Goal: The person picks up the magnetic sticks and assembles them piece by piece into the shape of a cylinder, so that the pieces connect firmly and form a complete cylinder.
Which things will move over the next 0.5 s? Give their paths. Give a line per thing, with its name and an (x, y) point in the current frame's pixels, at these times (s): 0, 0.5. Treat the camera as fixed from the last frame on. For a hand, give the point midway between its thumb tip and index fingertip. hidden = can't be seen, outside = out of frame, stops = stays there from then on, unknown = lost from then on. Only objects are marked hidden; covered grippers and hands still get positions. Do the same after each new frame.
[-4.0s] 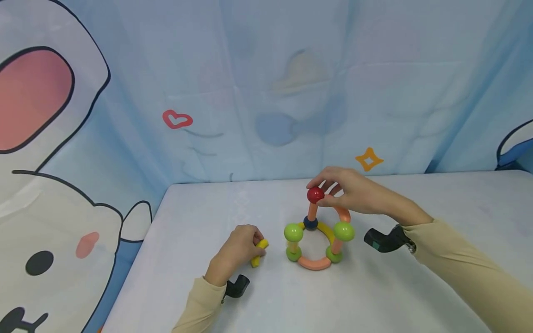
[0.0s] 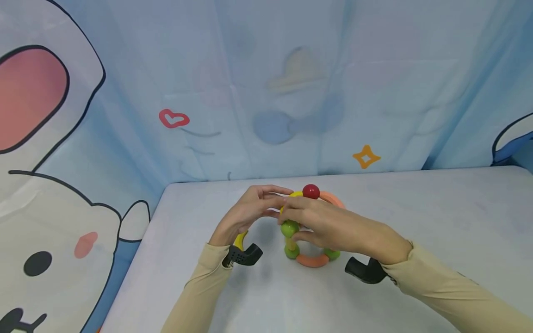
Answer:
right hand: (302, 234) (306, 217)

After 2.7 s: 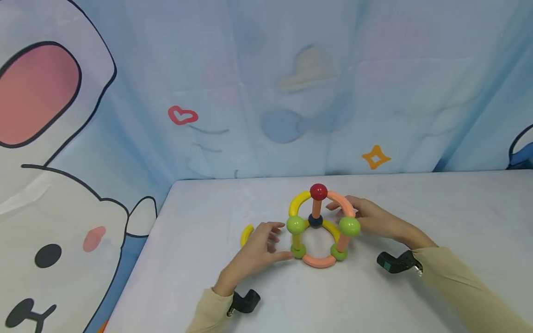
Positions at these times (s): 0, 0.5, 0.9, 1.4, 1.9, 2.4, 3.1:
yellow curved magnetic stick: (298, 200) (299, 199) (316, 193) (332, 193) (335, 196) (341, 200) (343, 205)
left hand: (302, 237) (314, 242) (314, 229) (319, 221) (317, 228) (322, 221) (315, 216)
right hand: (346, 212) (333, 219) unknown

